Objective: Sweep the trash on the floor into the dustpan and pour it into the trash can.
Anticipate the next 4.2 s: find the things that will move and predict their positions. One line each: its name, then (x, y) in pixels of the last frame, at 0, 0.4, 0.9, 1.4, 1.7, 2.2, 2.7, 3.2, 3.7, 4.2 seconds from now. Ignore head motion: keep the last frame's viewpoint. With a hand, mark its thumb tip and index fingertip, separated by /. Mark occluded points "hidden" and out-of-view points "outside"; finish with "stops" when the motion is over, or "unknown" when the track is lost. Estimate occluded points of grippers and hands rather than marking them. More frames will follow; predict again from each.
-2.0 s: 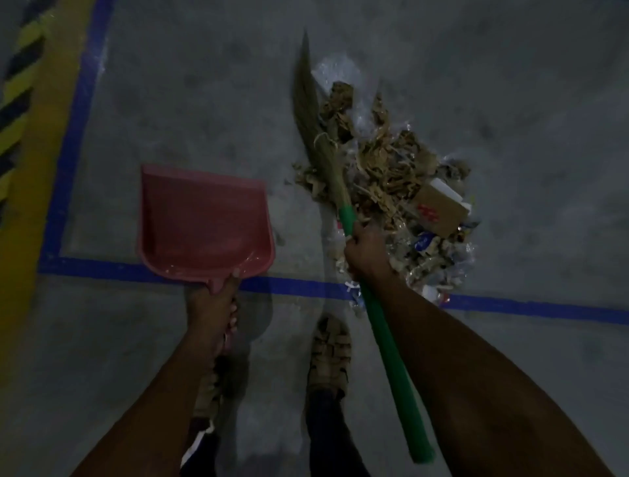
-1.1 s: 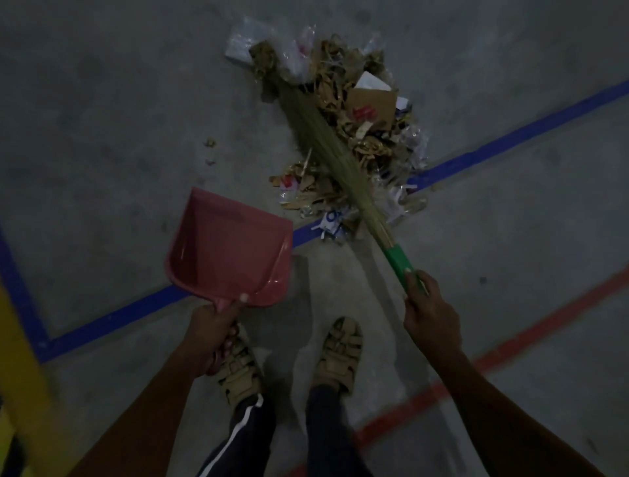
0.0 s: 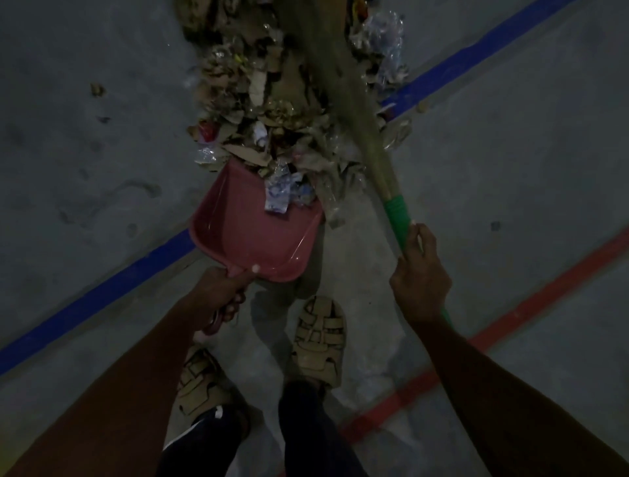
pink plastic dustpan: (258, 225) (265, 215) (270, 202) (276, 156) outside hidden hidden hidden hidden hidden
grass broom with green handle: (396, 208) (409, 202) (372, 241) (410, 234) (477, 205) hidden hidden hidden hidden hidden
pile of cardboard and plastic scraps: (290, 89) (290, 99) (265, 110) (251, 16) outside hidden hidden hidden hidden hidden
left hand: (259, 263)/(243, 286) (264, 255)/(247, 276) (271, 229)/(253, 245) (288, 204)/(260, 234) (228, 143)/(159, 218) unknown
right hand: (404, 261)/(414, 228) (410, 249)/(420, 222) (383, 288)/(388, 255) (412, 303)/(428, 255) (477, 341)/(528, 249) unknown

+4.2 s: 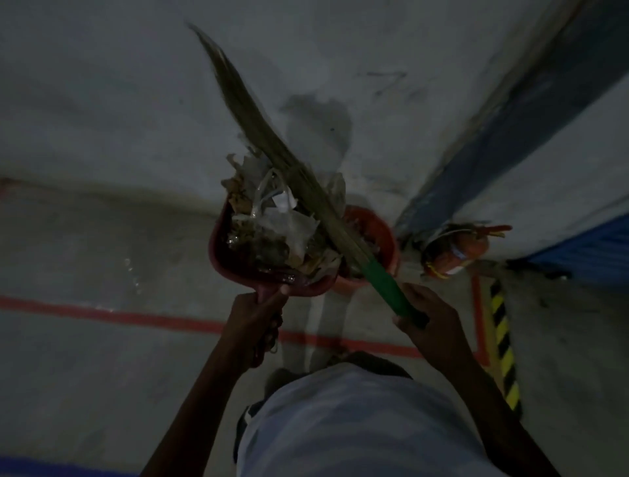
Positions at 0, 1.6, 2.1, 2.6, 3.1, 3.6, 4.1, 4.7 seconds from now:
pink plastic dustpan: (275, 254) hidden hidden (326, 221) (335, 274) (296, 255) (245, 219) (212, 222)
grass broom with green handle: (375, 273) hidden hidden (344, 326) (289, 431) (238, 403) (225, 314) (225, 265)
pile of cardboard and plastic scraps: (278, 218) hidden hidden outside stops

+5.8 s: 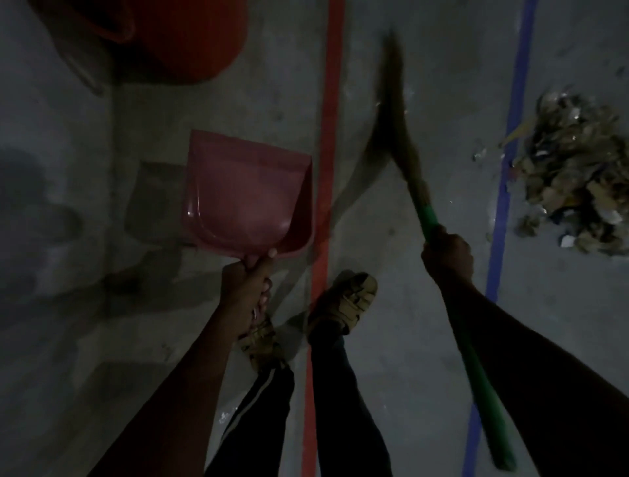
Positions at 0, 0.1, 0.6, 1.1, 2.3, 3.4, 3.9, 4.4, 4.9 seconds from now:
pink plastic dustpan: (249, 196) (282, 178) (433, 150) (490, 130) outside (615, 166) (568, 162) (536, 150) (531, 149)
grass broom with green handle: (427, 216) (453, 210) (496, 219) (565, 220) outside outside (617, 254) outside (596, 218)
pile of cardboard and plastic scraps: (577, 172) (577, 172) (577, 172) (594, 177) outside outside outside outside (607, 158)
left hand: (273, 246)/(268, 274) (303, 231)/(294, 258) (433, 201)/(419, 218) (482, 174)/(455, 190) outside (584, 190)/(582, 193) (544, 188)/(535, 190) (516, 170)/(509, 168) (510, 162)/(502, 157)
right hand: (428, 244)/(435, 234) (447, 241)/(455, 231) (494, 244)/(502, 231) (551, 247)/(559, 235) outside (610, 295)/outside (591, 271)/(616, 268) (606, 250)/outside (572, 239)/(590, 232)

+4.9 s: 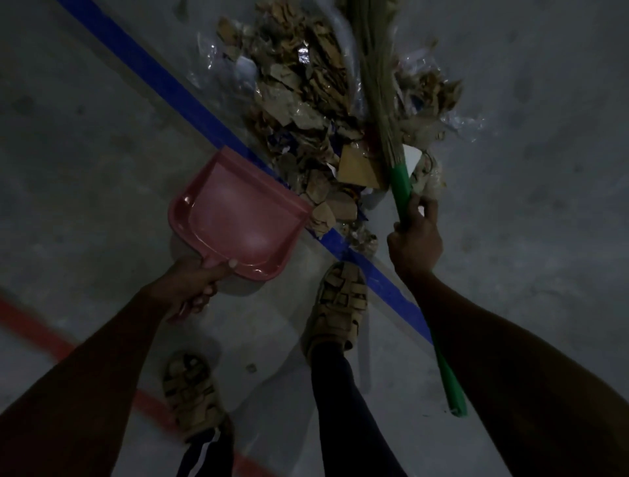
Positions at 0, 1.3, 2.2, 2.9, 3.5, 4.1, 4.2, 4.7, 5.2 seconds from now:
pink plastic dustpan: (242, 215) (246, 215) (235, 200) outside hidden hidden hidden hidden hidden
grass broom with green handle: (400, 178) (351, 196) (329, 217) (243, 303) hidden hidden hidden hidden hidden
pile of cardboard and plastic scraps: (329, 118) (312, 119) (299, 135) (341, 98) stops
left hand: (236, 259)/(213, 280) (237, 250)/(219, 266) (246, 230)/(233, 248) outside unknown
right hand: (397, 229)/(409, 200) (369, 242)/(366, 211) (354, 265)/(348, 228) (320, 472)/(306, 323) unknown

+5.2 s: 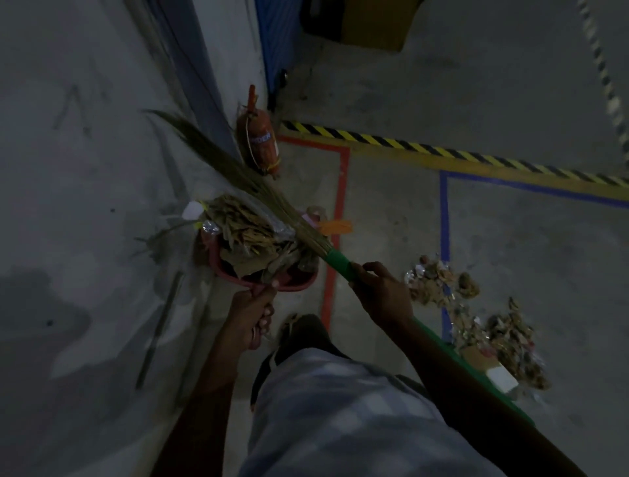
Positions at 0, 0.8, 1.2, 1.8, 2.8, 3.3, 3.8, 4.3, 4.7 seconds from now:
pink plastic dustpan: (265, 254) (233, 218) (232, 223) (252, 251) (317, 298) (312, 288) (325, 277) (349, 283) (374, 286)
grass broom with green handle: (336, 261) (297, 230) (306, 231) (363, 257) (364, 300) (348, 284) (382, 299) (416, 323) (414, 313)
pile of cardboard and plastic scraps: (480, 329) (480, 329) (480, 329) (480, 329) (480, 329) (480, 329) (480, 329) (455, 318) (466, 326)
left hand: (277, 282)/(265, 304) (246, 230)/(239, 235) (243, 233)/(237, 238) (269, 258)/(261, 270) (329, 318)/(326, 331) (323, 304)/(321, 314) (333, 295)/(328, 305) (355, 304)/(348, 313) (377, 309)/(369, 312)
right hand: (354, 284)/(353, 266) (308, 247)/(309, 238) (316, 253)/(319, 237) (374, 280)/(377, 266) (369, 310)/(371, 305) (350, 296)/(356, 287) (380, 310)/(386, 310) (410, 337)/(415, 337) (414, 323)/(416, 322)

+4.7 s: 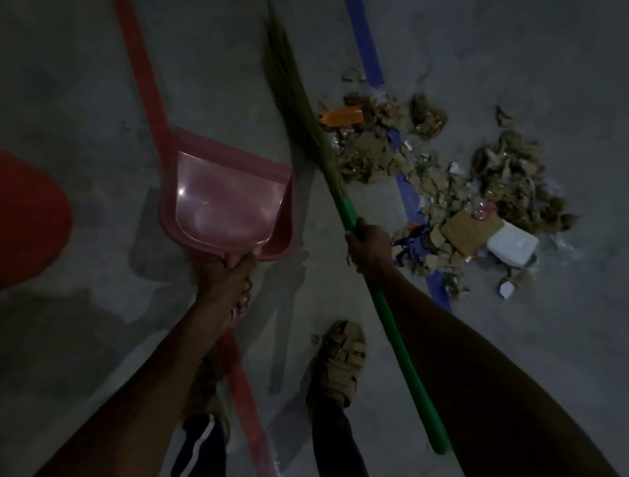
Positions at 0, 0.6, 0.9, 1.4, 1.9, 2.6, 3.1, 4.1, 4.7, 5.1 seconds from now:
pink plastic dustpan: (229, 197) (347, 202) (360, 214) (316, 223) (335, 234) (315, 293) (379, 299) (407, 256) (426, 244) (465, 249)
grass broom with green handle: (346, 210) (458, 300) (459, 310) (437, 327) (453, 336) (428, 401) (498, 347) (518, 305) (462, 316) (484, 328)
pile of cardboard and plastic scraps: (452, 192) (516, 203) (532, 210) (517, 211) (530, 215) (537, 254) (585, 244) (509, 210) (491, 211) (525, 217)
left hand: (257, 246)/(244, 260) (353, 253)/(336, 277) (362, 264)/(344, 285) (320, 268)/(308, 284) (339, 279)/(328, 294) (308, 338)/(287, 360) (373, 343)/(359, 364) (391, 277)/(374, 289) (410, 264)/(390, 270) (458, 272)/(434, 280)
right hand: (351, 231)/(357, 224) (453, 329)/(464, 318) (451, 350)/(469, 324) (436, 362)/(444, 338) (446, 377)/(459, 354) (417, 446)/(431, 417) (481, 398)/(501, 370) (492, 333)/(516, 323) (447, 349)/(466, 333) (467, 365)/(488, 349)

